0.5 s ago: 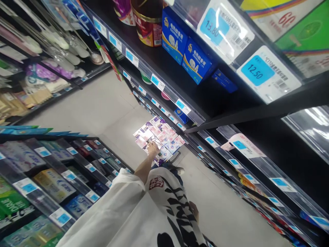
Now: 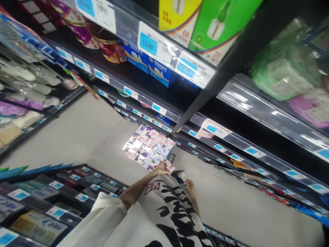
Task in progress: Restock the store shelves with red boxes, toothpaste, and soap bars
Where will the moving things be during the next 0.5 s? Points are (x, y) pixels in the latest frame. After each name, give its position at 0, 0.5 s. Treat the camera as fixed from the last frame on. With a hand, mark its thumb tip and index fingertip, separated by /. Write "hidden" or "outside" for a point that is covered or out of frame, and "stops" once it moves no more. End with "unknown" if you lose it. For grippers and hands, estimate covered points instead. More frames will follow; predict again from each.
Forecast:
pink and white soap box: (169, 166) (193, 169)
left hand: (168, 172)/(167, 161) (189, 174)/(191, 163)

